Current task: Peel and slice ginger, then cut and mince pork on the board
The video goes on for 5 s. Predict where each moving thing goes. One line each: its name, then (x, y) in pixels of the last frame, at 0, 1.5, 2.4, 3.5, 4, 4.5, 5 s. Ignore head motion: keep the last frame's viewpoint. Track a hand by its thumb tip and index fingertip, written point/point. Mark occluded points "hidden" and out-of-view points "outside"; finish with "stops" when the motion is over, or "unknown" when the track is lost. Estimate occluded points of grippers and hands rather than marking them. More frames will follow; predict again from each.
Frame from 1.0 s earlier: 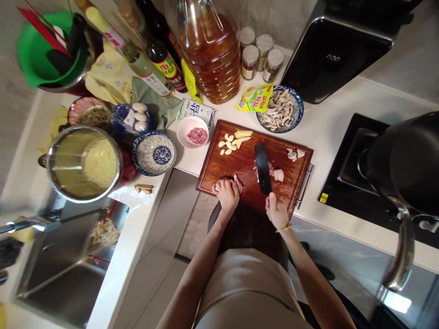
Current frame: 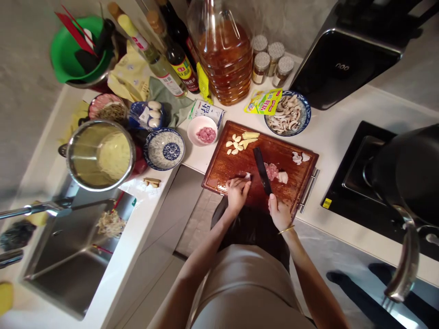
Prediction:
black kitchen cleaver: (262, 170) (244, 177) (252, 177) (276, 170) (267, 175) (245, 178) (250, 176)
left hand: (247, 183)/(249, 182) (243, 181)/(242, 181) stops
right hand: (272, 196)/(267, 205) (253, 202)/(253, 206) (259, 203)/(258, 206) (286, 183)/(279, 195) (273, 201)/(266, 210) (255, 203)/(253, 203) (259, 199)/(254, 204)

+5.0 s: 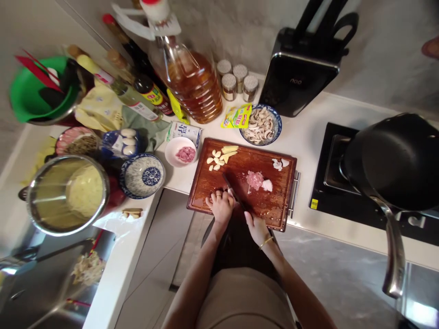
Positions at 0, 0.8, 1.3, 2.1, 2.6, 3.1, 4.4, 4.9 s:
black kitchen cleaver: (235, 189) (229, 193) (237, 192) (230, 193) (237, 191) (237, 193) (243, 196) (233, 194)
right hand: (246, 211)/(244, 217) (242, 218)/(244, 219) (249, 215)/(247, 214) (245, 218)/(245, 221) (250, 211)/(248, 221) (249, 217)/(249, 218) (256, 220)/(257, 221) (246, 218)/(252, 220)

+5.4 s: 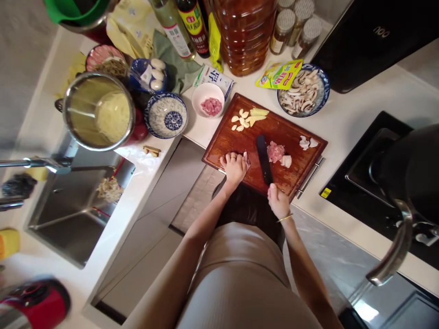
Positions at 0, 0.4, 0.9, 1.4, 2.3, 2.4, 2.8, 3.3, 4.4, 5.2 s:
black kitchen cleaver: (264, 160) (252, 163) (250, 161) (253, 158) (248, 160) (248, 160) (259, 159) (252, 166) (266, 160) (254, 167)
right hand: (274, 186)/(268, 195) (260, 187)/(257, 190) (258, 184)/(257, 187) (262, 177)/(258, 188) (254, 181)/(254, 184) (254, 181)/(254, 186) (265, 179)/(260, 183) (256, 187)/(254, 186) (272, 181)/(267, 184) (263, 187)/(265, 192)

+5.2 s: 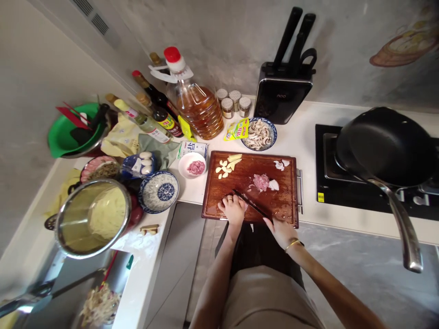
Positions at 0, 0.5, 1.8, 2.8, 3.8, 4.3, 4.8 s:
black kitchen cleaver: (250, 203) (263, 195) (236, 195) (257, 182) (243, 203) (249, 200) (245, 201)
left hand: (239, 200)/(237, 199) (239, 199)/(238, 200) (238, 201)/(236, 199) (235, 201)/(236, 200) (242, 206)/(241, 208) (244, 214)/(247, 205) (244, 209)/(244, 207)
right hand: (265, 218)/(270, 222) (278, 213)/(279, 220) (251, 214)/(256, 219) (271, 201)/(271, 211) (257, 221)/(258, 221) (263, 219)/(262, 220) (260, 221)/(259, 221)

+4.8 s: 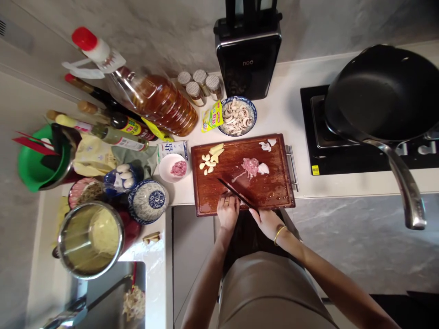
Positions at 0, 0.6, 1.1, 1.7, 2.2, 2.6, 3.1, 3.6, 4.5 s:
black kitchen cleaver: (235, 192) (237, 193) (230, 194) (235, 192) (238, 194) (239, 187) (236, 191) (233, 191) (238, 181)
left hand: (236, 200)/(236, 198) (230, 195)/(230, 195) (226, 195)/(225, 194) (227, 192)/(227, 191) stops
right hand: (252, 210)/(253, 209) (254, 209)/(255, 207) (249, 211)/(255, 212) (252, 211)/(256, 211) (250, 208)/(254, 206) (255, 201)/(259, 205) (252, 210)/(254, 207) (246, 209)/(249, 209) (254, 199)/(253, 203)

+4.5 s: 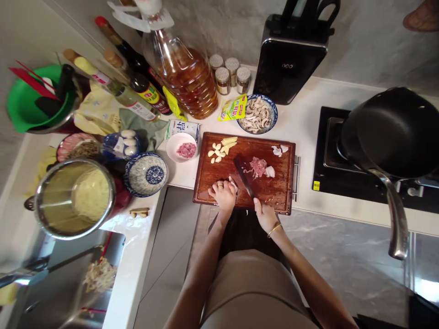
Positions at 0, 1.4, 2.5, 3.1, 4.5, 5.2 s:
black kitchen cleaver: (244, 177) (240, 178) (271, 168) (250, 176) (258, 180) (252, 183)
left hand: (230, 185)/(228, 185) (231, 184)/(229, 184) (227, 183)/(229, 184) (231, 191)/(232, 189) (236, 187)/(232, 185) (242, 197)/(248, 191)
right hand: (256, 198)/(252, 202) (255, 192)/(255, 206) (281, 177)/(276, 189) (264, 199)/(263, 209) (268, 204)/(266, 214) (264, 208)/(261, 211)

